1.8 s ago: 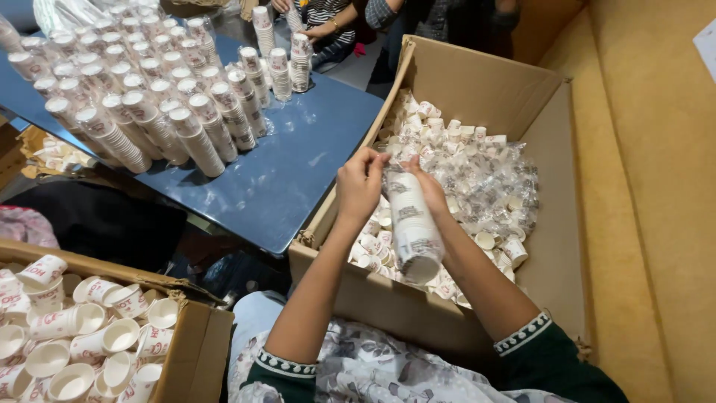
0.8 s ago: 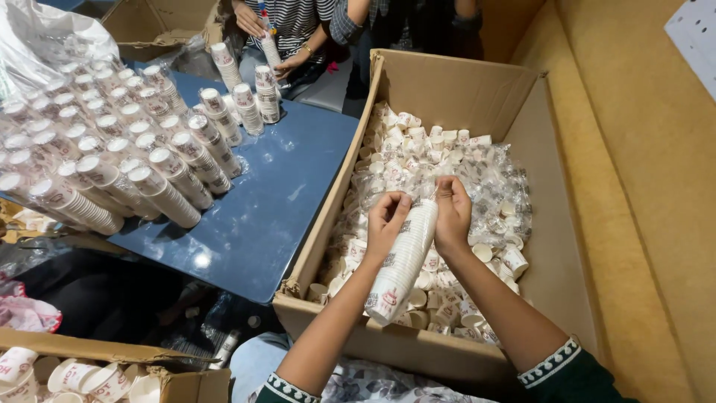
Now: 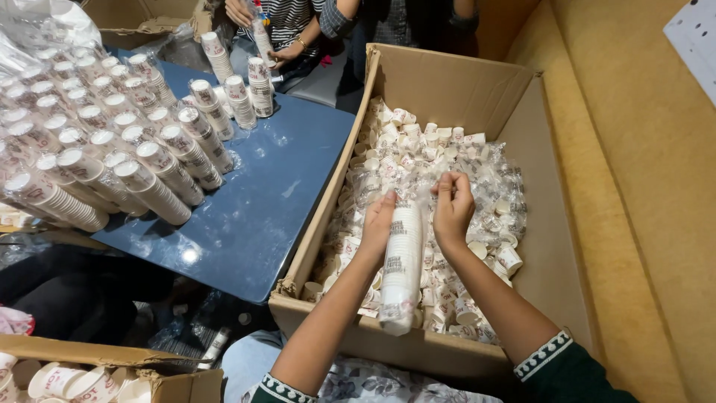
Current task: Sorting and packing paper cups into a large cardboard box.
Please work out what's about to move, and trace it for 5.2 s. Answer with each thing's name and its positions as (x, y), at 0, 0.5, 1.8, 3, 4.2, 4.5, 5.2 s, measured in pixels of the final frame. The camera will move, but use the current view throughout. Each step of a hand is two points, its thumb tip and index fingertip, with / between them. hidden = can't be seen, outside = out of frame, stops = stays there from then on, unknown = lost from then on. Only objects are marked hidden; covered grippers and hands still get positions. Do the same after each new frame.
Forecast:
plastic-wrapped stack of paper cups: (402, 264) (400, 258) (384, 255) (372, 244) (408, 182) (400, 184) (364, 170)
left hand: (391, 192)/(404, 211) (391, 191)/(404, 208) (392, 195)/(405, 202) (373, 191)/(385, 196) (408, 218)/(378, 168) (399, 212)/(378, 173) (384, 196)/(363, 176)
right hand: (445, 174)/(440, 184) (418, 190)/(417, 189) (420, 189)/(406, 211) (403, 194)/(390, 205) (408, 202)/(399, 202) (401, 202)/(397, 204) (406, 191)/(397, 191)

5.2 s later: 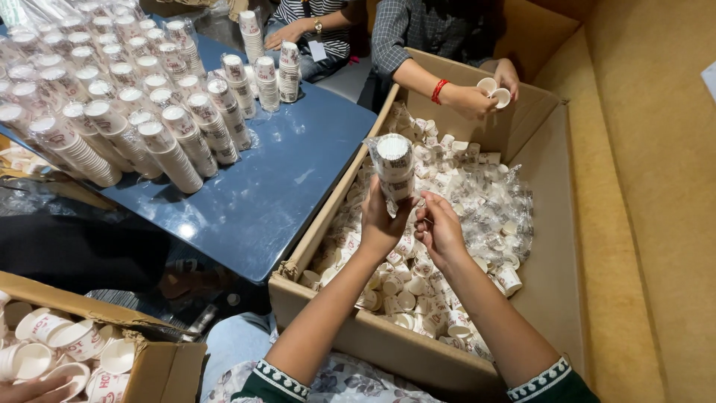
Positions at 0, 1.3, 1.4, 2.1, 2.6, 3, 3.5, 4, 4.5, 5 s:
plastic-wrapped stack of paper cups: (394, 170) (366, 167) (362, 167) (183, 172) (199, 186) (360, 185) (425, 160) (434, 183) (423, 177) (446, 151)
left hand: (412, 199)/(395, 175) (406, 192)/(396, 188) (402, 189)/(393, 185) (235, 187)/(185, 181) (237, 192)/(239, 181) (364, 188)/(381, 193) (423, 167)/(416, 162) (432, 197)/(441, 185) (420, 200)/(419, 196) (405, 165)/(409, 173)
right hand: (430, 197)/(421, 196) (421, 200)/(407, 205) (424, 197)/(414, 206) (425, 205)/(416, 204) (408, 209)/(404, 203) (404, 216)/(400, 202) (447, 199)/(453, 192) (449, 197)/(455, 196) (435, 202)/(442, 202) (449, 199)/(452, 199)

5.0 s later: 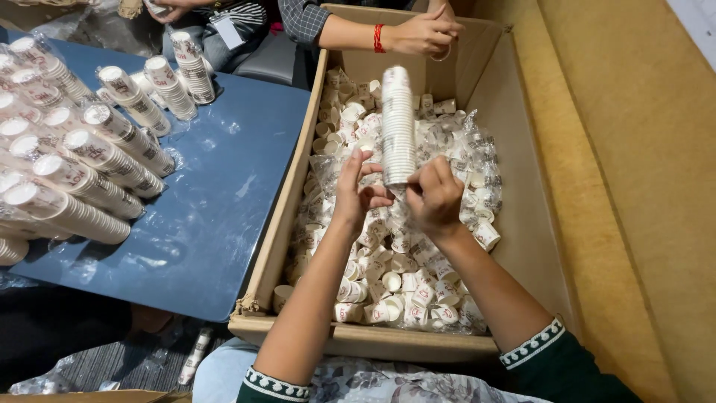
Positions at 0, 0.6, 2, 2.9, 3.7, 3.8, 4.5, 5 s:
plastic-wrapped stack of paper cups: (397, 129) (314, 144) (111, 238) (84, 211) stops
short unwrapped stack of paper cups: hidden hidden hidden hidden hidden hidden (355, 195) (336, 192)
left hand: (357, 154)/(364, 159) (365, 163)/(357, 146) (168, 244)/(129, 267) (158, 213)/(89, 244) unknown
right hand: (414, 178)/(417, 179) (386, 187)/(385, 179) (383, 190)/(381, 181) (380, 232)/(381, 213) (390, 317)/(371, 311) (393, 314)/(371, 308) (362, 207)/(373, 195) (363, 249)/(367, 238)

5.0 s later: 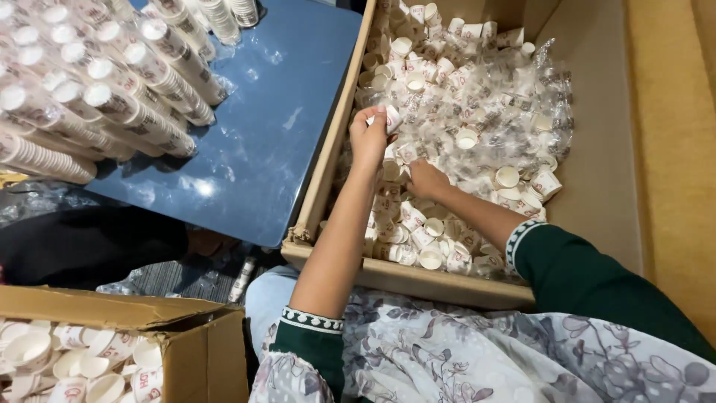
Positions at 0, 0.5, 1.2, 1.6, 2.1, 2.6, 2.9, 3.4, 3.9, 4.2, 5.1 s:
short unwrapped stack of paper cups: (386, 118) (405, 121) (431, 134) (428, 130) (424, 128) (420, 134) (419, 135) (418, 146) (426, 150) (436, 153) (405, 131)
white paper cup with red print: hidden (422, 187) (462, 140) hidden hidden hidden hidden hidden hidden hidden hidden
white paper cup with red print: hidden hidden hidden hidden hidden hidden (424, 211) (427, 172) (458, 154) hidden hidden
left hand: (382, 108)/(382, 110) (397, 115)/(404, 106) (425, 131)/(424, 127) (418, 120)/(420, 119) (414, 120)/(417, 120) (406, 124)/(412, 126) (405, 124)/(412, 126) (407, 133)/(412, 137) (420, 137)/(424, 138) (438, 155)/(436, 165) (407, 124)/(411, 132)
right hand: (405, 183)/(410, 173) (433, 203)/(429, 183) (454, 156)/(463, 142) (485, 204)/(498, 216) (457, 166)/(451, 180) (467, 207)/(473, 210) (424, 223)/(422, 193) (431, 192)/(439, 177) (447, 171)/(450, 126) (449, 162)/(442, 135) (429, 161)/(436, 122)

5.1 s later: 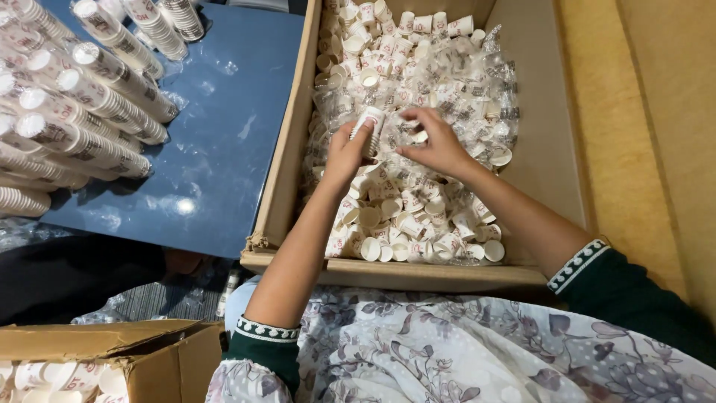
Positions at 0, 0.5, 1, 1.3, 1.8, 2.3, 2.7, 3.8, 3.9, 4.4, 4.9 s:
short unwrapped stack of paper cups: (368, 129) (376, 132) (394, 157) (385, 140) (369, 124) (379, 132) (391, 155) (376, 135) (379, 134) (378, 141) (349, 145)
white paper cup with red print: hidden (405, 167) (410, 133) hidden hidden hidden hidden hidden hidden hidden hidden
few nested paper cups: hidden hidden hidden hidden hidden (417, 131) (402, 138) hidden hidden hidden hidden
white paper cup with red print: hidden hidden hidden hidden hidden hidden hidden (419, 100) (426, 91) (390, 123) hidden
left hand: (369, 122)/(374, 129) (369, 123)/(376, 127) (390, 138)/(399, 147) (392, 134)/(390, 138) (371, 116)/(374, 123) (379, 122)/(384, 135) (400, 149)/(404, 156) (379, 132)/(380, 129) (381, 133)/(383, 131) (378, 128)/(387, 138) (366, 142)/(344, 143)
right hand: (395, 156)/(398, 116) (398, 180)/(405, 164) (415, 122)/(399, 115) (402, 133)/(385, 117) (379, 195)/(367, 188) (411, 151)/(416, 127) (399, 155)/(387, 126) (413, 120)/(410, 95) (419, 107)/(415, 88) (389, 134)/(376, 125) (367, 178)/(364, 170)

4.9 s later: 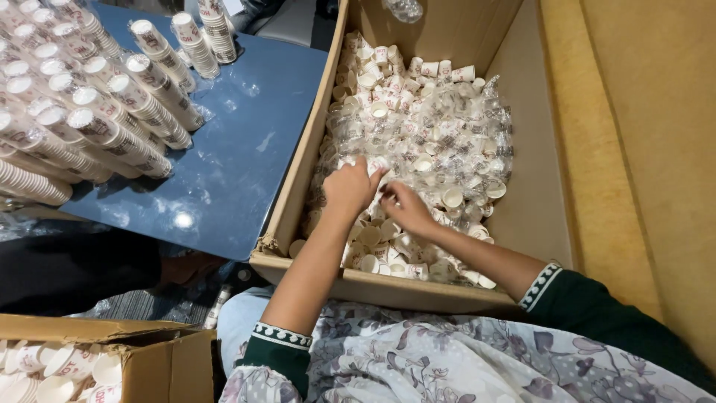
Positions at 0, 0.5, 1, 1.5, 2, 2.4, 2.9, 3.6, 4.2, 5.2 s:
short unwrapped stack of paper cups: (367, 170) (356, 170) (358, 186) (357, 168) (354, 177) (355, 190) (358, 189) (358, 192) (360, 188) (370, 191)
left hand: (384, 169)/(362, 168) (367, 181)/(347, 176) (368, 187)/(348, 183) (371, 172)/(347, 171) (363, 176)/(342, 176) (366, 193)/(346, 192) (362, 191)/(351, 187) (367, 199)/(347, 191) (365, 194)/(353, 186) (370, 194)/(361, 180)
right hand: (380, 203)/(378, 195) (350, 257)/(338, 249) (348, 262)/(336, 255) (354, 255)/(351, 249) (376, 247)/(372, 233) (378, 192)/(368, 172) (362, 188)/(358, 150) (375, 226)/(361, 209) (398, 182)/(396, 171) (396, 185)/(375, 162)

